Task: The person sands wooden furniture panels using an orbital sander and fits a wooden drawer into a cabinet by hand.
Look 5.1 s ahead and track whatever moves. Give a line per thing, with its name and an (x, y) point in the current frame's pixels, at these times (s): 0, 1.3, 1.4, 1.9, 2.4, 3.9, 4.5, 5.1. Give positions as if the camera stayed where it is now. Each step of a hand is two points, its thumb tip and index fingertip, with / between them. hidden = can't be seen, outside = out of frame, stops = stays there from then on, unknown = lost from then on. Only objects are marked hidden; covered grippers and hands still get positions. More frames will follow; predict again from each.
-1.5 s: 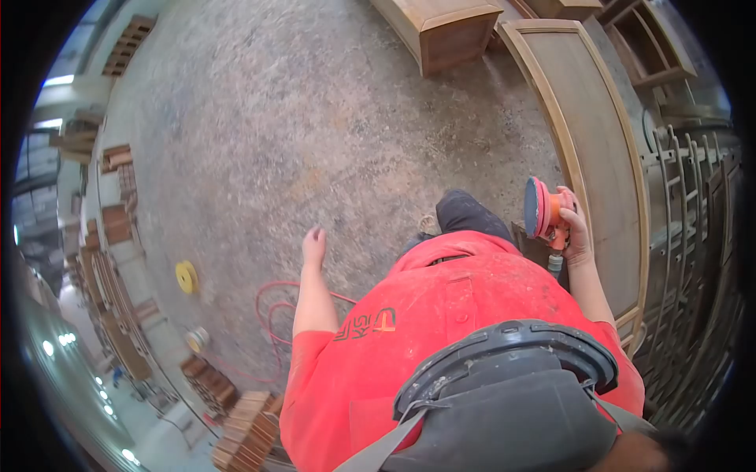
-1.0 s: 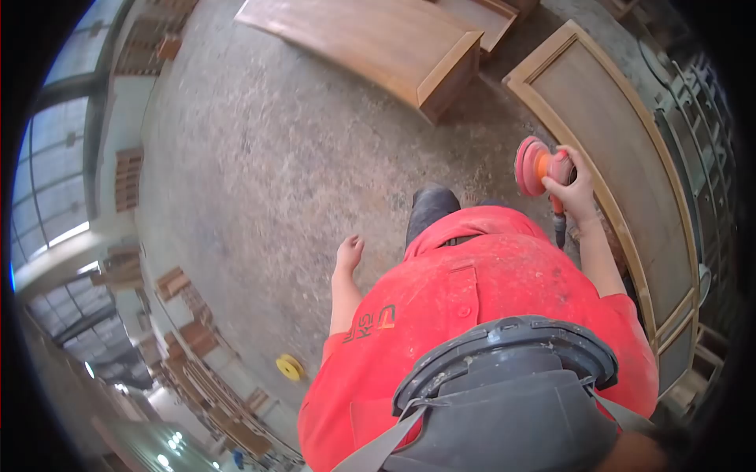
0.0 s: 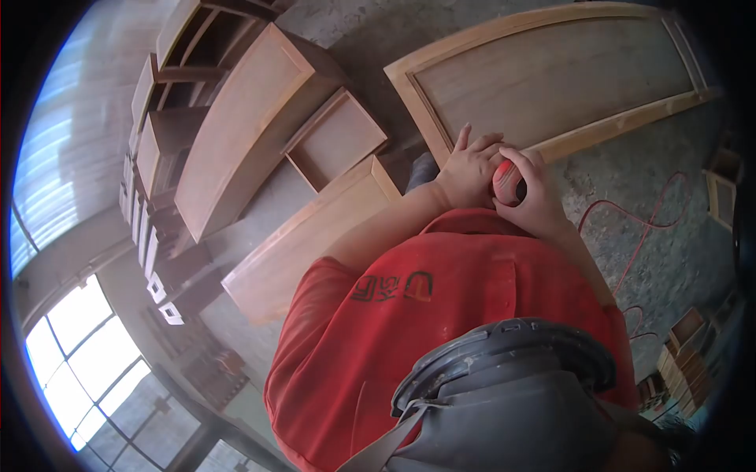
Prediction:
orange-red orbital sander: (506, 181) outside outside outside outside outside outside outside
red air hose: (638, 222) (549, 300) (585, 272) (408, 85) (595, 6) (718, 125) outside hidden
left hand: (500, 194)/(513, 153) outside outside outside outside outside outside outside
right hand: (500, 198)/(504, 151) (569, 414)/(577, 404) (628, 426)/(639, 419) (552, 23)/(560, 36) outside (609, 419)/(606, 429) (565, 416)/(557, 432) outside

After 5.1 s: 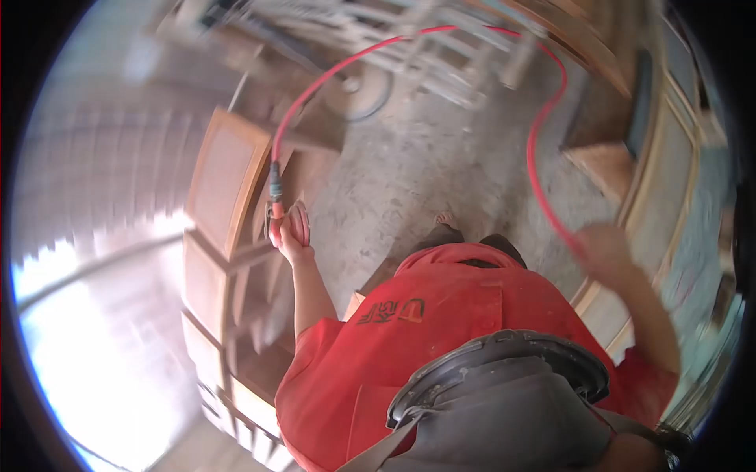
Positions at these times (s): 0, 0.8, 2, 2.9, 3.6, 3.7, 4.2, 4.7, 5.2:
orange-red orbital sander: (287, 225) (276, 311) (282, 210) (270, 223) (261, 223) (261, 223) (262, 224) (275, 231) (262, 225)
red air hose: (472, 28) (329, 179) (356, 178) (330, 224) (324, 224) (324, 224) (325, 224) (329, 227) (324, 223)
left hand: (286, 218)/(282, 214) (276, 303)/(266, 306) (265, 213)/(265, 194) (242, 172)/(235, 164) stops
right hand: (579, 249)/(583, 243) (462, 141)/(467, 140) (279, 212)/(282, 194) (268, 221)/(274, 211) (257, 219)/(257, 215) (257, 219)/(257, 215) (259, 221)/(259, 211) (273, 230)/(275, 221) (261, 224)/(262, 212)

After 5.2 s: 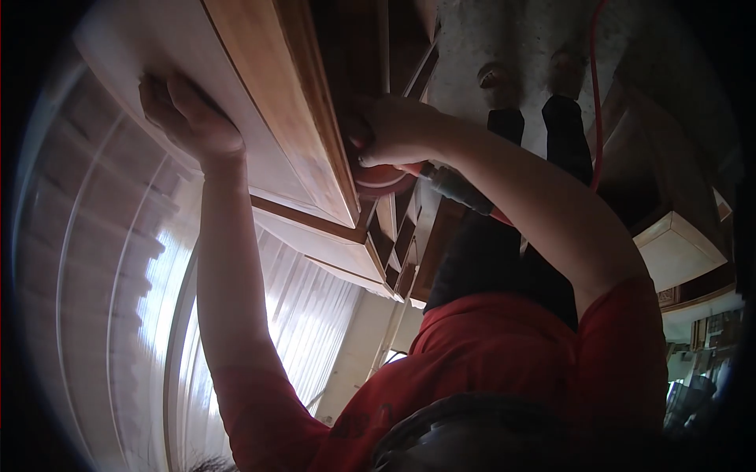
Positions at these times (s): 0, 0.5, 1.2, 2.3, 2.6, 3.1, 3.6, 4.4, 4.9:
orange-red orbital sander: (376, 156) (401, 165) (372, 157) (396, 154) (374, 163) (482, 199) (492, 265) (435, 266) (411, 272)
red air hose: (598, 106) (612, 113) (589, 112) (608, 115) (591, 116) (633, 195) (632, 257) (530, 258) (495, 267)
left hand: (191, 80)/(155, 76) (192, 81)/(160, 75) (189, 82)/(154, 78) (202, 76)/(165, 71) (199, 80)/(164, 73) (170, 78)/(154, 68) (319, 224)/(282, 205) (332, 244)/(304, 234) (346, 266)/(331, 259)
right hand: (369, 159)/(348, 110) (394, 167)/(375, 125) (367, 162)/(346, 110) (394, 163)/(376, 113) (373, 167)/(358, 124) (487, 214)/(485, 184) (495, 271)/(492, 257) (437, 270)/(434, 248) (413, 273)/(405, 256)

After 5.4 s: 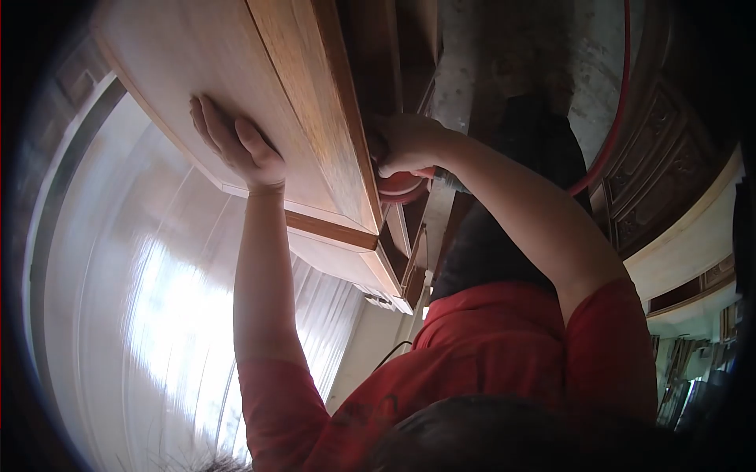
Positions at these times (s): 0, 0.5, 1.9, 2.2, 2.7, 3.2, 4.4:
orange-red orbital sander: (396, 168) (425, 180) (394, 173) (395, 171) (446, 182) (416, 176) (472, 186)
red air hose: (621, 106) (637, 116) (611, 96) (614, 96) (649, 129) (629, 115) (650, 161)
right hand: (384, 171)/(368, 131) (424, 181)/(400, 143) (381, 163)/(365, 136) (388, 169)/(368, 136) (448, 188)/(427, 153) (415, 179)/(396, 146) (477, 195)/(463, 164)

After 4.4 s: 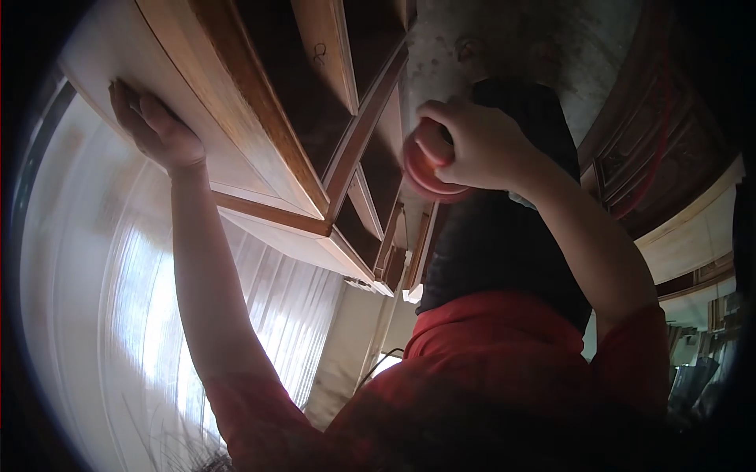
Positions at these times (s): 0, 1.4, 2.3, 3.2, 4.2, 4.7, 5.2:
orange-red orbital sander: (435, 157) (360, 141) (393, 142) (523, 329) (375, 407) (372, 396) hidden
red air hose: (664, 130) (616, 110) (644, 94) (652, 357) outside outside hidden
left hand: (151, 92)/(126, 84) (156, 117)/(133, 109) unknown
right hand: (441, 168)/(423, 129) (360, 147)/(341, 97) (397, 147)/(374, 106) (524, 342)/(555, 316) (387, 415)/(361, 422) (394, 405)/(350, 416) unknown

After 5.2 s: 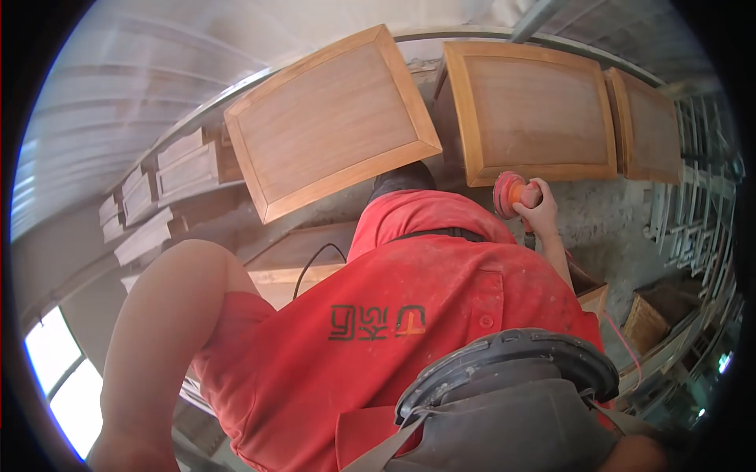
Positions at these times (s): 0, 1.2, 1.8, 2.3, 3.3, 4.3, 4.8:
orange-red orbital sander: hidden (416, 161) (407, 127) (428, 157) (274, 177) (263, 211) (290, 226)
red air hose: hidden hidden hidden (515, 207) (301, 224) (350, 280) (387, 274)

